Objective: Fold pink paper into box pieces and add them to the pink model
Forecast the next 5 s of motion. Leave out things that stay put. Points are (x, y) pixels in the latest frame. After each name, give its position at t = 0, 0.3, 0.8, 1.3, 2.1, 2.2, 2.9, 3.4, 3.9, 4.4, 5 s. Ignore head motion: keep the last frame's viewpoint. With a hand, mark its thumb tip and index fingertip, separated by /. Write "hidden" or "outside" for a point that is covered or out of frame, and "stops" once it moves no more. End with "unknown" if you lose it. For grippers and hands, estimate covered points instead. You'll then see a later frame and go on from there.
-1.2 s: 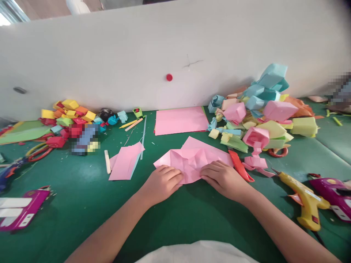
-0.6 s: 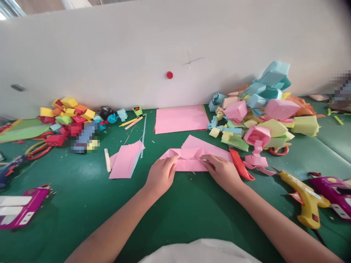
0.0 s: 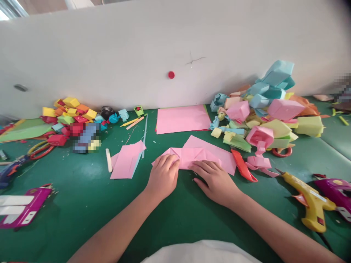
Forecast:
creased pink origami paper: (186, 159) (187, 158) (186, 162) (184, 173) (181, 176) (181, 176) (183, 170) (183, 169) (183, 169) (183, 169) (183, 172)
left hand: (176, 168)/(182, 162) (179, 174)/(189, 168) (181, 177)/(188, 178) (166, 168)/(174, 160) (170, 163)/(171, 167) (168, 161)/(170, 165) (183, 198)/(187, 181) (184, 204)/(188, 181) (184, 205)/(189, 182) (184, 205)/(190, 183) (173, 209)/(182, 187)
right hand: (196, 178)/(189, 168) (197, 179)/(189, 168) (199, 179)/(191, 177) (199, 186)/(191, 187) (202, 186)/(190, 188) (201, 186)/(190, 188) (199, 184)/(187, 183) (199, 183)/(188, 181) (199, 185)/(187, 182) (198, 188)/(188, 184) (206, 204)/(199, 178)

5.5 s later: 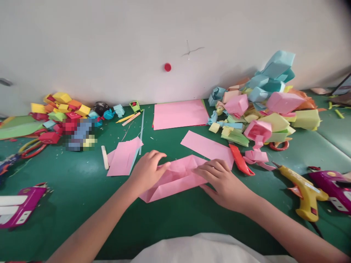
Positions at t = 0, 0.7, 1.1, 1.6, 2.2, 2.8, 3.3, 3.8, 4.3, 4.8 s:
creased pink origami paper: (178, 178) (187, 190) (190, 196) (189, 205) (189, 209) (190, 196) (191, 180) (189, 167) (185, 162) (184, 158)
left hand: (167, 163)/(166, 158) (172, 173)/(178, 169) (183, 188)/(191, 185) (184, 206)/(191, 195) (174, 214)/(187, 200) (165, 193)/(176, 180) (169, 191)/(184, 187) (176, 175)/(187, 169) (178, 177)/(184, 172) (186, 191)/(187, 169)
right hand: (204, 183)/(192, 172) (215, 212)/(200, 205) (205, 201)/(199, 197) (206, 197)/(195, 195) (208, 217)/(195, 204) (220, 223)/(206, 199) (205, 203)/(195, 196) (201, 175)/(192, 171) (196, 186)/(186, 172) (193, 188)/(189, 165)

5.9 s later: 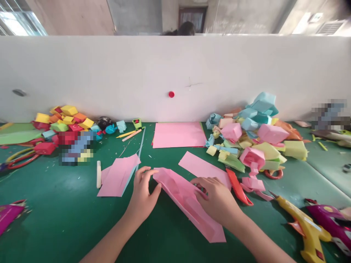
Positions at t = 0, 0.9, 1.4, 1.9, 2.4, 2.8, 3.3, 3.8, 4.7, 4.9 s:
creased pink origami paper: (188, 200) (195, 215) (197, 220) (198, 220) (206, 211) (202, 208) (210, 221) (215, 218) (205, 225) (207, 226)
left hand: (157, 182)/(159, 173) (172, 167)/(172, 162) (175, 170)/(167, 165) (179, 167)/(174, 159) (183, 172)/(178, 159) (175, 174)/(173, 172) (181, 178)/(185, 169) (197, 185)/(198, 166) (197, 186)/(198, 180) (192, 187)/(195, 179)
right hand: (199, 190)/(191, 186) (202, 186)/(199, 185) (203, 187)/(199, 187) (205, 190)/(199, 185) (206, 182)/(201, 178) (203, 188)/(196, 181) (201, 192)/(193, 194) (200, 186)/(199, 185) (204, 187)/(205, 190) (203, 189)/(205, 190)

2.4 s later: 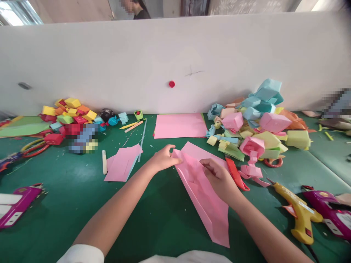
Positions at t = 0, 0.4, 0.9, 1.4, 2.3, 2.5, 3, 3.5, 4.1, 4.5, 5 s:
creased pink origami paper: (203, 194) (199, 191) (205, 202) (210, 199) (201, 205) (203, 206) (200, 208) (204, 208) (204, 208) (203, 204) (201, 198)
left hand: (182, 160)/(178, 149) (175, 162)/(173, 161) (180, 165)/(184, 157) (194, 170)/(196, 154) (194, 171)/(196, 167) (190, 173)/(194, 166) (192, 178)/(202, 165) (191, 174)/(204, 166) (193, 171)/(202, 163) (190, 169)/(194, 161) (191, 167)/(192, 171)
right hand: (204, 169)/(199, 165) (201, 174)/(194, 168) (198, 177)/(190, 179) (198, 172)/(197, 171) (201, 173)/(203, 176) (201, 175)/(202, 176) (199, 176)/(202, 176) (203, 178)/(198, 178) (203, 175)/(197, 176) (205, 172)/(208, 180) (208, 171)/(213, 176)

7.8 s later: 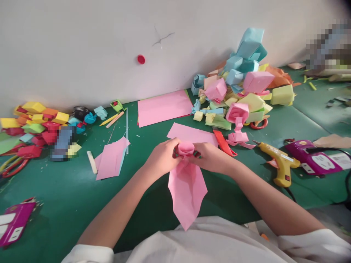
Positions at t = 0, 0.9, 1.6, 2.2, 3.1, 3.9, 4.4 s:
left hand: (180, 157)/(182, 152) (180, 152)/(186, 154) (181, 152)/(188, 153) (182, 150)/(189, 151) (185, 153)/(179, 141) (184, 159)/(179, 159) (178, 160)/(179, 163)

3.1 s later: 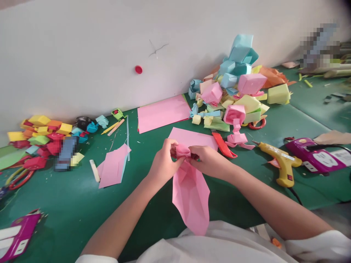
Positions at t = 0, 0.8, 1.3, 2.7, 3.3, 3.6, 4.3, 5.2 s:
creased pink origami paper: (190, 190) (192, 193) (189, 195) (195, 182) (196, 188) (192, 185) (189, 188) (190, 187)
left hand: (185, 157)/(178, 146) (185, 163)/(180, 163) (178, 164)/(180, 167) (182, 176)/(186, 178) (188, 171)/(191, 172) (183, 160)/(183, 156) (180, 162)/(178, 169) (181, 159)/(187, 160)
right hand: (191, 159)/(191, 162) (192, 164)/(187, 165) (190, 164)/(184, 163) (191, 157)/(195, 157) (191, 157)/(194, 157) (191, 157)/(186, 157) (192, 160)/(189, 161) (191, 157)/(185, 160)

